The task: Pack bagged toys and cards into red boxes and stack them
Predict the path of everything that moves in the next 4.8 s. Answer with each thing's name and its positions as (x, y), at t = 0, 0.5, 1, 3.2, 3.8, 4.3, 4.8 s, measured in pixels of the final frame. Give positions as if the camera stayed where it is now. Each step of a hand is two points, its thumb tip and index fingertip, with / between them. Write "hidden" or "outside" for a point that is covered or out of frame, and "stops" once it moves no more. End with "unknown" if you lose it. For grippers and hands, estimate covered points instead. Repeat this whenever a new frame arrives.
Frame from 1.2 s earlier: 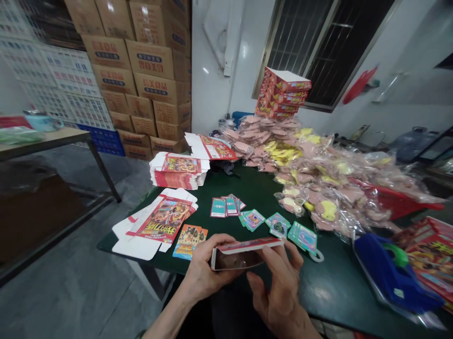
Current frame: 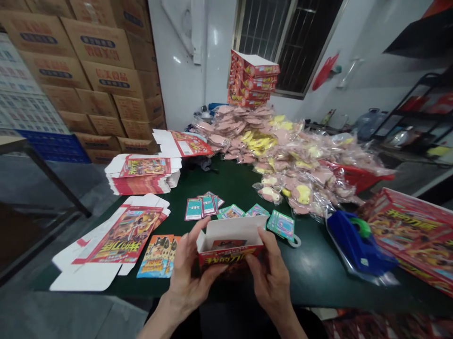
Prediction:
red printed toy box: (231, 249) (232, 257) (236, 261) hidden hidden (229, 252) (228, 255)
left hand: (218, 263)/(192, 236) (209, 246)/(218, 240) (211, 260)/(216, 250) unknown
right hand: (253, 256)/(257, 233) (268, 245)/(269, 228) (261, 267)/(257, 248) (387, 233)/(384, 234) (385, 254)/(381, 252) (359, 272)/(355, 279) (246, 265)/(258, 237)

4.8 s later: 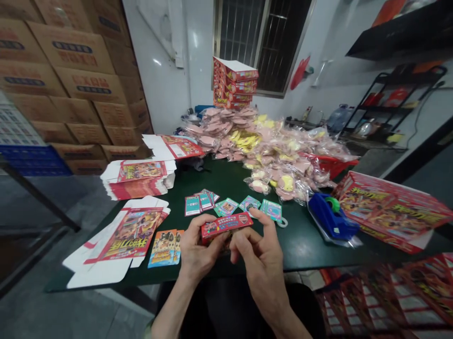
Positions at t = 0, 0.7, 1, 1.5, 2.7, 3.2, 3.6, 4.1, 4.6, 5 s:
red printed toy box: (226, 231) (227, 231) (229, 231) (228, 225) (402, 197) (403, 213) hidden hidden hidden hidden
red printed toy box: (131, 234) (131, 234) (131, 234) (131, 234) (131, 234) (131, 234) (131, 234) (124, 237) (120, 233) (176, 233)
left hand: (224, 231)/(215, 221) (225, 232)/(221, 222) (222, 235)/(228, 221) (221, 229)/(233, 218) unknown
right hand: (241, 232)/(248, 213) (234, 228)/(243, 226) (233, 228)/(243, 225) (230, 230)/(242, 231) (442, 208)/(437, 194) (430, 212)/(436, 203) unknown

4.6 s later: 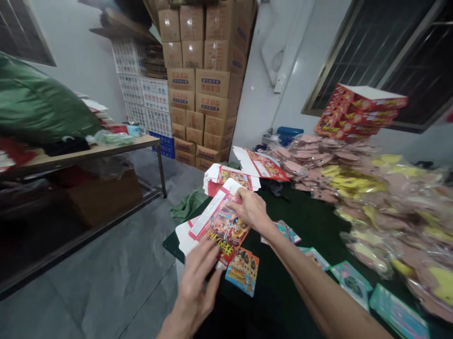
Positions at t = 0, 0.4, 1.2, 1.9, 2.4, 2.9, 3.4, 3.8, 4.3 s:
red printed toy box: (225, 229) (304, 275) (338, 284) (379, 311) (375, 308) (406, 334) outside (408, 336) (378, 313)
left hand: (217, 264)/(221, 246) (281, 283)/(263, 245) (312, 287)/(302, 271) (327, 264)/(335, 263) (343, 253)/(338, 238) (336, 284)/(355, 285) (353, 298)/(364, 294) (347, 297)/(371, 307) (349, 319)/(361, 291)
right hand: (230, 202)/(238, 203) (310, 262)/(328, 270) (365, 281)/(387, 269) (416, 308)/(400, 296) (406, 286)/(390, 272) (432, 334)/(417, 314) outside/(418, 319) outside/(411, 321) (396, 325)/(393, 294)

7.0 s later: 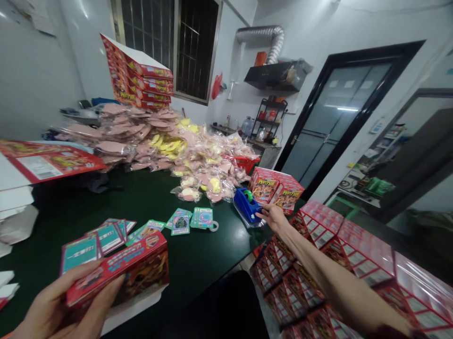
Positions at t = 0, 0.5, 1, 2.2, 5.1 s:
red printed toy box: hidden hidden (130, 280) (125, 290) (47, 313)
right hand: (262, 200)/(261, 201) (260, 209)/(259, 209) (256, 221)/(256, 227) (125, 276)/(155, 240) (163, 194)/(162, 186)

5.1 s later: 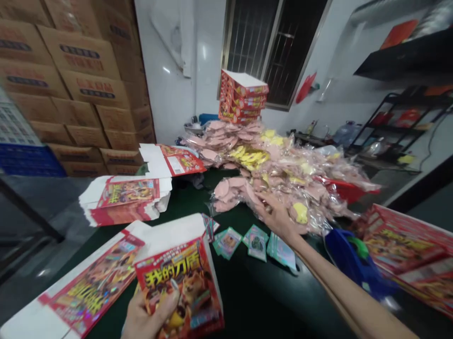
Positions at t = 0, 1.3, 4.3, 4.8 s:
red printed toy box: (180, 282) (224, 323) hidden hidden
pink toy in clear bag: (253, 198) (265, 276) hidden hidden
left hand: (179, 288)/(175, 280) outside/(214, 308) unknown
right hand: (252, 208)/(249, 198) (304, 287)/(326, 296) (191, 229)/(191, 232) (189, 242)/(197, 246)

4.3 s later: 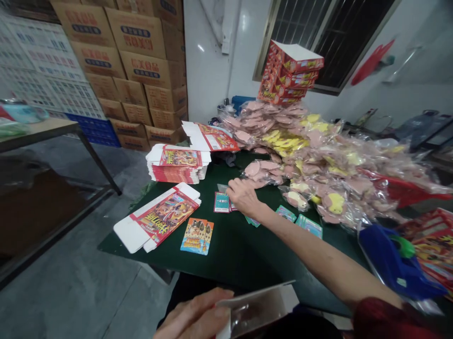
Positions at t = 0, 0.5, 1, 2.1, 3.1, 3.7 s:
red printed toy box: hidden hidden (221, 289) (248, 251) (268, 251) (273, 253)
small bunch of colorful cards: (224, 189) (223, 195) (249, 177) hidden hidden hidden
right hand: (229, 192)/(228, 195) (224, 204)/(230, 208) (256, 179)/(256, 173) (256, 266)/(258, 245) (300, 254)/(302, 247) (301, 262)/(296, 246)

